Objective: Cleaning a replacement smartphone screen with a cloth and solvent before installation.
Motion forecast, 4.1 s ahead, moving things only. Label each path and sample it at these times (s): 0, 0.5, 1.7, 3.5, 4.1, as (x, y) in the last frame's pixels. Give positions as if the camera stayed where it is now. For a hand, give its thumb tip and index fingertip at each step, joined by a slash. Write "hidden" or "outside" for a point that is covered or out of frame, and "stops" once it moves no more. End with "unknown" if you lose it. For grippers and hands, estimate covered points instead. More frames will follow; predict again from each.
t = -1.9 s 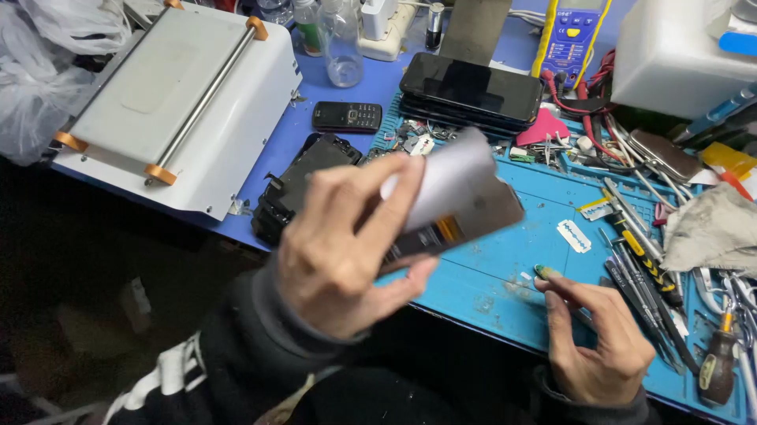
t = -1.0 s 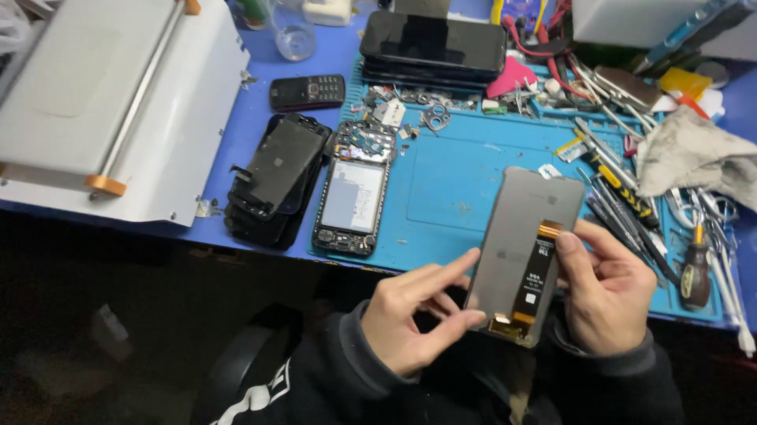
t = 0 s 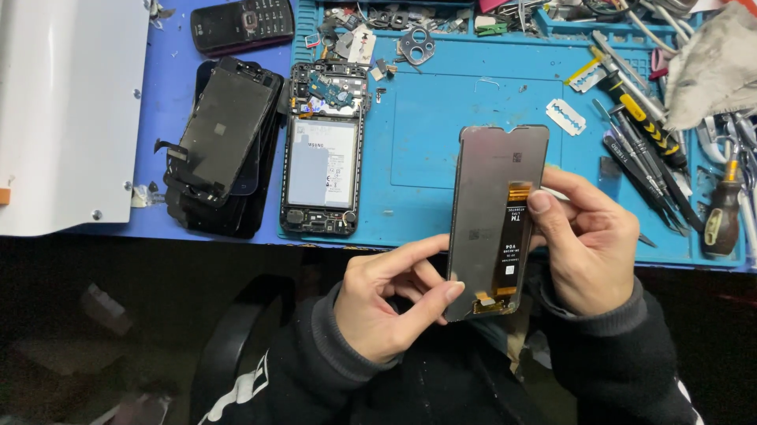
replacement phone screen with flex cable: (498, 222) (496, 220) (465, 253) stops
stained white cleaning cloth: (713, 65) (713, 65) (713, 65) outside outside
toothbrush with yellow-green bristles: hidden hidden (593, 180) (612, 145) (612, 145)
metal scalpel: hidden hidden (608, 194) (630, 196) (630, 196)
left hand: (453, 290)/(451, 237) (446, 280)/(451, 250) (454, 297)/(466, 271) (389, 421)/(397, 357) outside
right hand: (538, 197)/(530, 170) (536, 207)/(533, 182) (594, 186)/(606, 167) outside outside

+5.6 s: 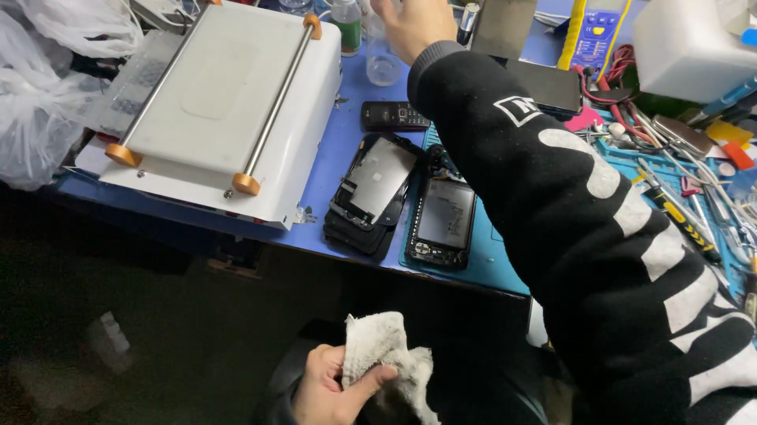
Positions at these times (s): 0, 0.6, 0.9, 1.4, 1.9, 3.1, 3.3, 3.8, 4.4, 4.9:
stained white cleaning cloth: (388, 360) (316, 363) (302, 415) (309, 393) (342, 369) (431, 313) (516, 341) (578, 343) (697, 411) outside
clear spray bottle: (382, 47) (479, 310) outside (480, 282) (411, 33) (422, 53) (422, 53) hidden hidden hidden
left hand: (390, 370)/(396, 356) (296, 342)/(318, 315) (283, 380)/(324, 351) (303, 369)/(327, 343) (347, 357)/(347, 341) (426, 335)/(415, 284) (513, 359)/(509, 299) (580, 366)/(565, 310) (587, 403)/(614, 377) (579, 382)/(592, 320)
right hand: (377, 1)/outside (465, 289)/(474, 220) (408, 421)/(375, 366) (478, 269)/(450, 209) outside (528, 286)/(518, 292) (565, 362)/(511, 305) (594, 375)/(549, 326) outside/(678, 394) (748, 372)/(727, 366)

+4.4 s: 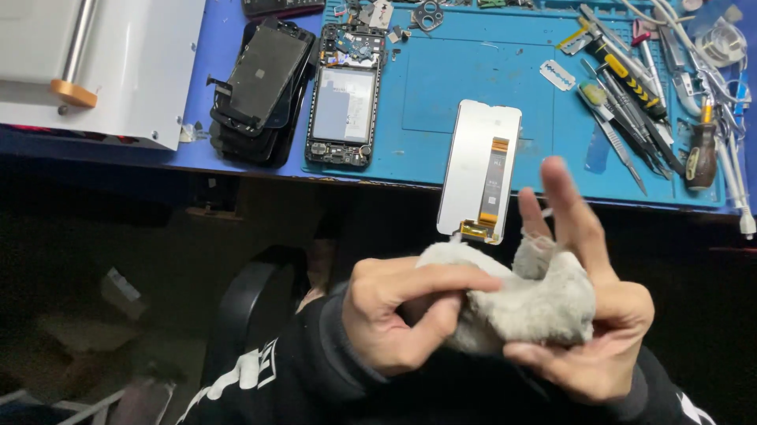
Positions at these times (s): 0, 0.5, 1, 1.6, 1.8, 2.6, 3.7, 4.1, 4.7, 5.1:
replacement phone screen with flex cable: (479, 171) (479, 171) (465, 155) (453, 140) (454, 144) (463, 144) (470, 145) (468, 144) (466, 146) (464, 149)
stained white cleaning cloth: (515, 295) (677, 297) (546, 144) (474, 121) (468, 117) (566, 130) (531, 142) (553, 119) (503, 128) (515, 127)
left hand: (457, 296)/(484, 266) (462, 276)/(479, 209) (452, 185)/(469, 159) (453, 175)/(466, 151) (454, 176)/(466, 153) (458, 174)/(471, 153) stops
right hand: (516, 317)/(524, 277) (679, 237)/(660, 234) (545, 158)/(526, 138) (491, 134)/(470, 122) (486, 132)/(465, 119) (558, 161)/(532, 139) (540, 156)/(514, 141) (559, 143)/(526, 116) (531, 136)/(499, 114) (532, 142)/(500, 117)

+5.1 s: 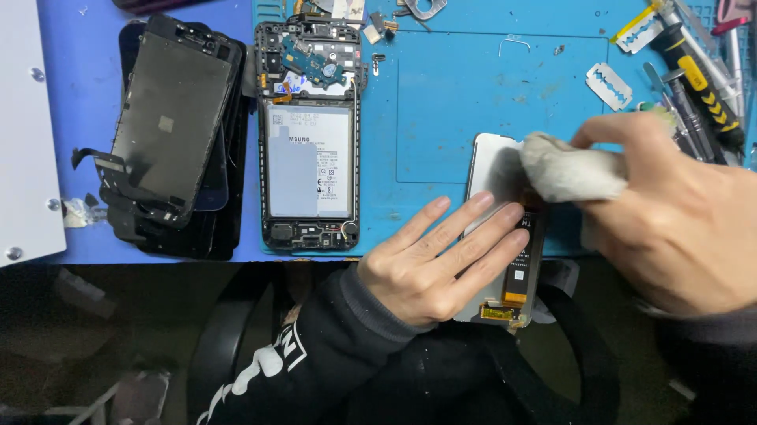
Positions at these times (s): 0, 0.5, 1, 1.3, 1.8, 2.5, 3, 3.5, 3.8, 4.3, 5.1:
replacement phone screen with flex cable: (503, 230) (509, 229) (507, 236) (511, 235) (469, 236) (587, 307) (546, 272) (455, 249) (453, 247) (453, 248) (571, 321)
stained white cleaning cloth: (572, 171) (629, 182) (673, 188) (694, 208) (686, 230) (709, 239) (668, 255) (479, 227) (486, 229) (496, 229) (717, 192)
left hand: (485, 253)/(515, 227) (486, 256)/(514, 229) (488, 257)/(519, 233) (489, 305)/(520, 296) (426, 320)/(431, 324) (528, 325)/(530, 331) (498, 316)/(522, 298) (504, 323)/(530, 306) (502, 323)/(527, 307) (502, 326)/(527, 309) (611, 388)/(617, 374)
right hand: (595, 197)/(552, 155) (620, 223)/(601, 182) (634, 207)/(637, 178) (670, 204)/(681, 186) (692, 245)/(658, 216) (670, 278)/(683, 240) (674, 272)/(652, 246) (526, 248)/(499, 214) (522, 250)/(507, 231) (516, 244)/(495, 227) (692, 218)/(692, 191)

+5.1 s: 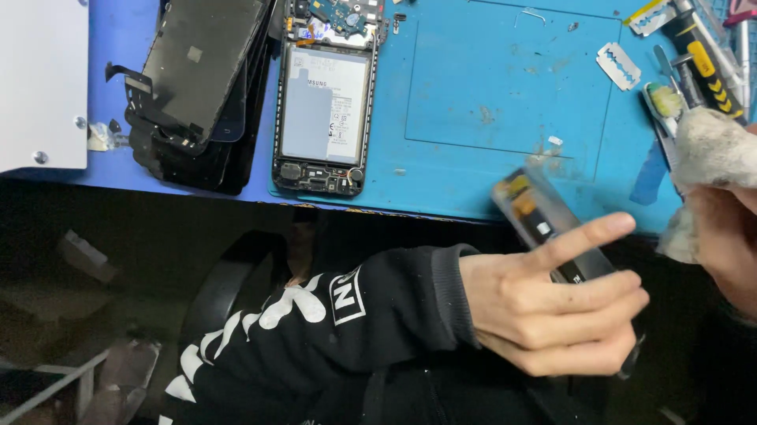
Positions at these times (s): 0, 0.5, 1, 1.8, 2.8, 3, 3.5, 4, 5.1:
replacement phone screen with flex cable: (562, 254) (529, 239) (518, 250) (516, 250) (518, 247) (524, 241) (516, 247) (510, 243) (570, 171)
stained white cleaning cloth: (712, 159) (662, 192) (528, 190) (533, 186) (577, 182) (673, 177) (694, 194) outside outside
left hand: (596, 316)/(603, 301) (506, 291)/(532, 284) (499, 275)/(528, 257) (494, 276)/(521, 260) (496, 271)/(523, 264) (497, 268)/(521, 261) (492, 273)/(516, 264) (445, 283)/(475, 260) (476, 159)/(531, 58)
right hand: (687, 187)/(689, 159) (646, 199)/(628, 180) (554, 211)/(558, 194) (551, 205)/(545, 180) (602, 198)/(600, 192) (646, 203)/(629, 171) (670, 230)/(660, 195) outside/(753, 107) (572, 214)/(628, 115)

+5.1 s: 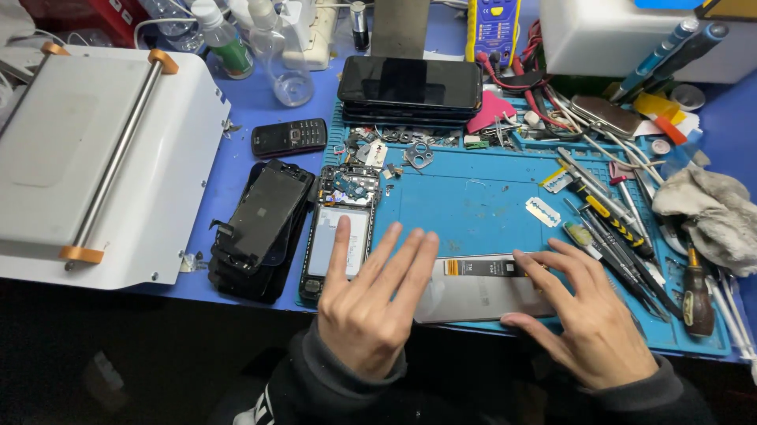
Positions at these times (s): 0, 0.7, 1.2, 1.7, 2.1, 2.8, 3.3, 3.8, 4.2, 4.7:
replacement phone screen with flex cable: (483, 289) (485, 274) (474, 276) (469, 274) (464, 269) (470, 267) (469, 271) (470, 274) (468, 274) (465, 277)
black tweezers: (623, 272) (623, 272) (623, 272) (623, 272) (623, 272) (623, 272) (623, 272) (612, 247) (709, 266) (634, 287)
left hand: (417, 283)/(430, 235) (475, 310)/(469, 247) (470, 304)/(465, 268) (516, 313)/(520, 270) (505, 284)/(511, 273) (510, 284)/(517, 271) (514, 307)/(524, 268) (510, 305)/(520, 271) (504, 306)/(518, 271) (507, 297)/(509, 277)
right hand: (511, 322)/(519, 255) (496, 307)/(519, 244) (551, 304)/(567, 259) (598, 269)/(598, 250) (622, 275)/(618, 255) (628, 271)/(626, 254) (624, 265)/(620, 249) (627, 274)/(616, 248) (687, 277)/(677, 251) (590, 262)/(623, 265)

